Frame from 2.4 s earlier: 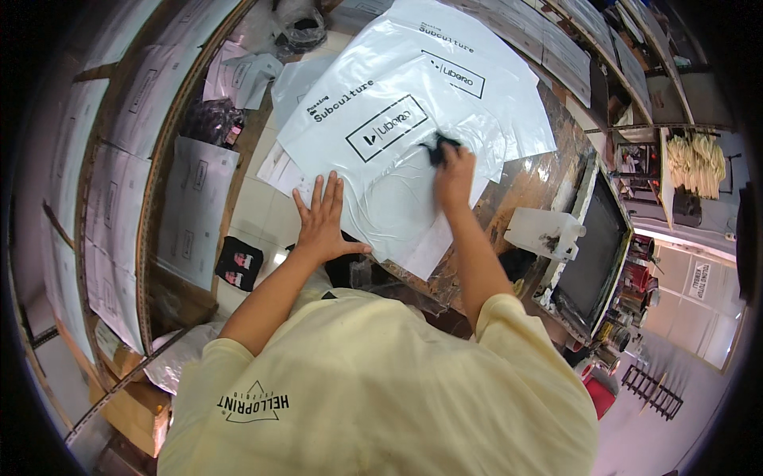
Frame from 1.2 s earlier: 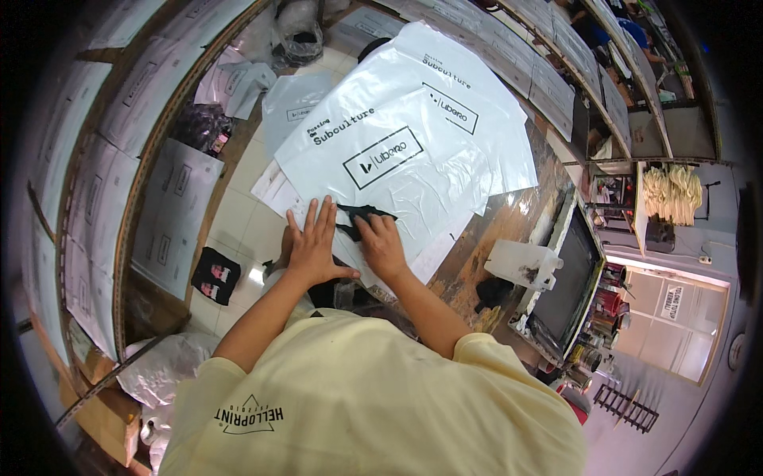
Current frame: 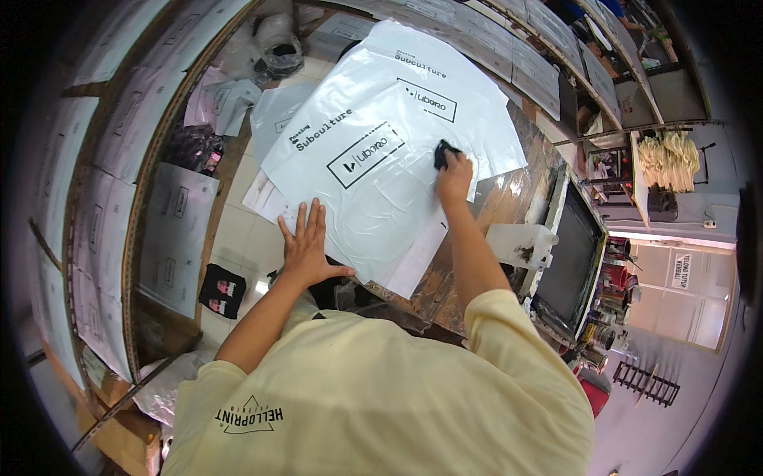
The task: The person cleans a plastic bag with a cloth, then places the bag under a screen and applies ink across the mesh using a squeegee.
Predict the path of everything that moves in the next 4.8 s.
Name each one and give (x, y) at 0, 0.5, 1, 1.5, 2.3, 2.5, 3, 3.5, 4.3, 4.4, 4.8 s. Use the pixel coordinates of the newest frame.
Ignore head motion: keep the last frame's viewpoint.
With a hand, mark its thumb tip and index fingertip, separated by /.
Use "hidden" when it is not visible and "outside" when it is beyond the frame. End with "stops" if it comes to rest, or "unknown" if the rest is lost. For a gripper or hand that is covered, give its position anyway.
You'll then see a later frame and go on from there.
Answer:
black cloth rag: (444, 154) (377, 235) (382, 221) (404, 237) (381, 236) (378, 235) (422, 180) (442, 180) (349, 243) (395, 194) (357, 208)
right hand: (442, 171)/(444, 154) (384, 242)/(378, 225) (391, 216)/(389, 206) (416, 231)/(407, 222) (394, 247)/(392, 229) (374, 255)/(375, 236) (421, 202)/(415, 185) (438, 205)/(435, 188) (363, 266)/(353, 256) (398, 217)/(392, 207) (357, 241)/(352, 227)

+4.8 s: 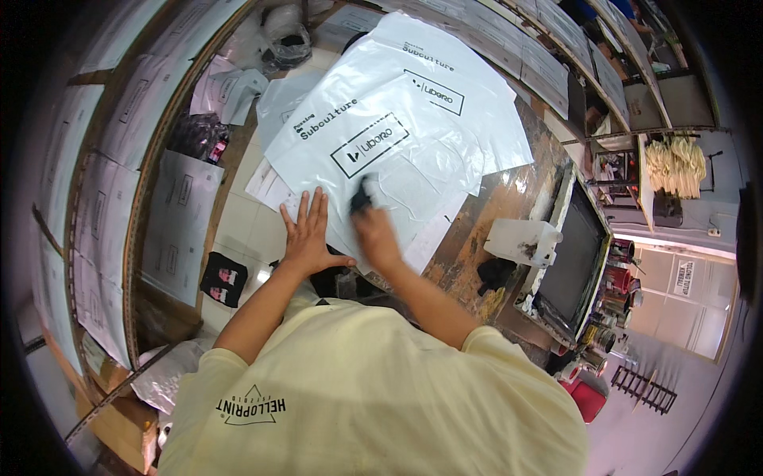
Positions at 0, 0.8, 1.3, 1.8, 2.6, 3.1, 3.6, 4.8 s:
black cloth rag: (361, 199) (387, 165) (402, 219) (329, 291) hidden hidden hidden hidden
black cloth rag: (495, 274) (495, 274) (495, 274) (495, 274) (495, 267) (439, 267) (534, 268) (547, 338)
translucent white plastic jug: (522, 242) (522, 242) (522, 242) (522, 242) (522, 242) (522, 242) (522, 242) (522, 301)
right hand: (359, 232)/(355, 217) (387, 188)/(383, 174) (404, 240)/(397, 223) (340, 301)/(334, 291) (486, 282)/(497, 274) (442, 278)/(442, 266) (538, 278)/(546, 263) (553, 343)/(560, 327)

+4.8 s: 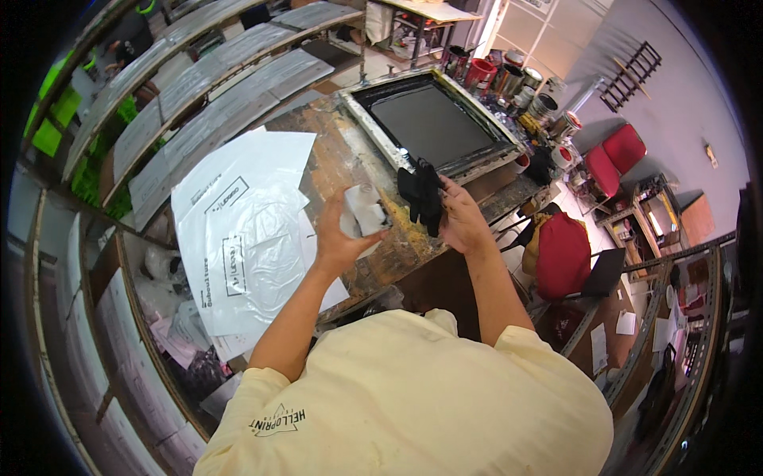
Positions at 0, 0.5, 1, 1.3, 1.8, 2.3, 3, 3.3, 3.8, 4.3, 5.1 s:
black cloth rag: (421, 194) (384, 190) (391, 216) (389, 220) (389, 225) (390, 225) (430, 191) (370, 208) (285, 293) (284, 225) (306, 308)
translucent white plastic jug: (364, 212) (371, 219) (368, 231) (368, 228) (368, 230) (368, 230) (372, 203) (346, 223) stops
left hand: (384, 232)/(349, 189) (388, 249)/(352, 192) (371, 256)/(358, 196) (365, 252)/(362, 196) (364, 253)/(364, 201) (367, 253)/(367, 203) (400, 222)/(358, 182) (374, 265)/(349, 240) (312, 316)/(256, 313) (313, 320)/(256, 313) unknown
right hand: (431, 188)/(419, 174) (394, 198)/(391, 175) (395, 212)/(390, 206) (399, 216)/(395, 212) (399, 220)/(396, 216) (401, 221)/(395, 217) (446, 191)/(434, 185) (384, 206)/(374, 194) (304, 298)/(285, 291) (297, 234)/(281, 229) (325, 308)/(305, 313)

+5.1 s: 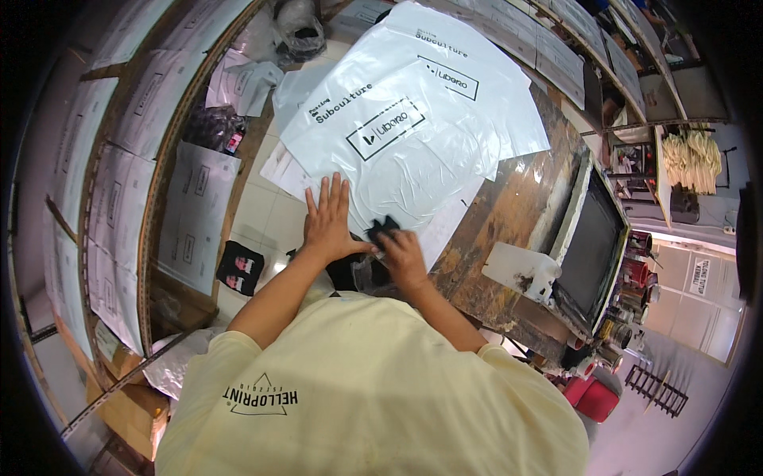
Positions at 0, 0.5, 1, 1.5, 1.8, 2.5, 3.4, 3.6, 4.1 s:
black cloth rag: (383, 231) (380, 202) (418, 161) (450, 130) (374, 190) (366, 176) (339, 194) (375, 226) (378, 211)
right hand: (393, 250)/(379, 234) (383, 223)/(374, 206) (419, 180)/(412, 163) (449, 144)/(446, 129) (384, 208)/(372, 195) (374, 193)/(362, 179) (352, 217)/(340, 207) (381, 249)/(372, 237) (386, 226)/(378, 213)

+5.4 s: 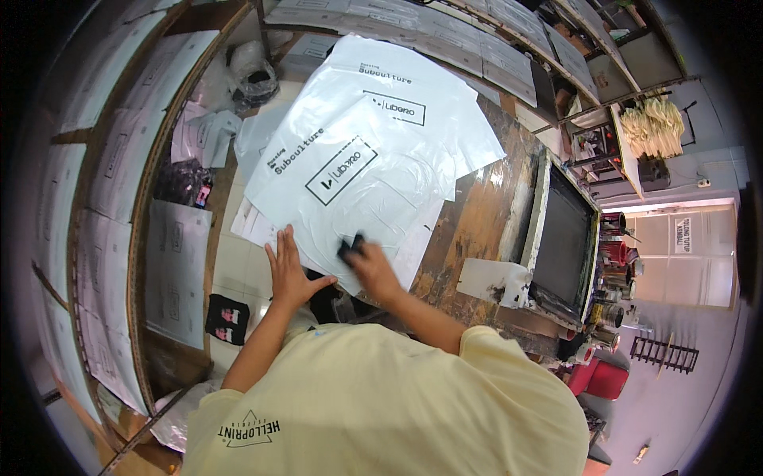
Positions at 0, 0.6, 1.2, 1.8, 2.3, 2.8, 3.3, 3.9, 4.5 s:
black cloth rag: (351, 249) (354, 248) (360, 204) (379, 178) (334, 262) (362, 238) (386, 225) (375, 247) (365, 255)
right hand: (362, 257)/(352, 247) (358, 267)/(350, 255) (359, 222)/(353, 207) (374, 191)/(372, 180) (346, 275)/(336, 265) (366, 254)/(360, 245) (382, 242)/(379, 230) (383, 233)/(380, 231) (369, 268)/(365, 247)

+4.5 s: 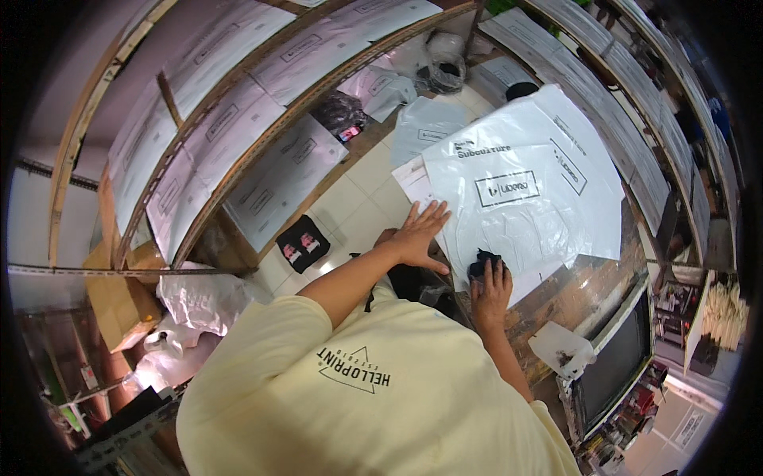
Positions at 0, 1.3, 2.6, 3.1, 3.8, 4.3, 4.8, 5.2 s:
black cloth rag: (484, 265) (561, 236) (485, 238) (532, 216) (457, 240) (499, 260) (467, 332) (438, 334)
left hand: (445, 274)/(448, 210) (435, 276)/(441, 208) (435, 276)/(439, 208) (434, 277)/(440, 208) (434, 277)/(437, 209) (430, 263)/(434, 202) (436, 227)/(438, 194) (482, 309)/(502, 283)
right hand: (480, 278)/(490, 258) (553, 247)/(560, 235) (479, 251)/(479, 239) (523, 223)/(525, 211) (465, 253)/(464, 239) (488, 268)/(491, 256) (468, 336)/(470, 328) (439, 340)/(442, 335)

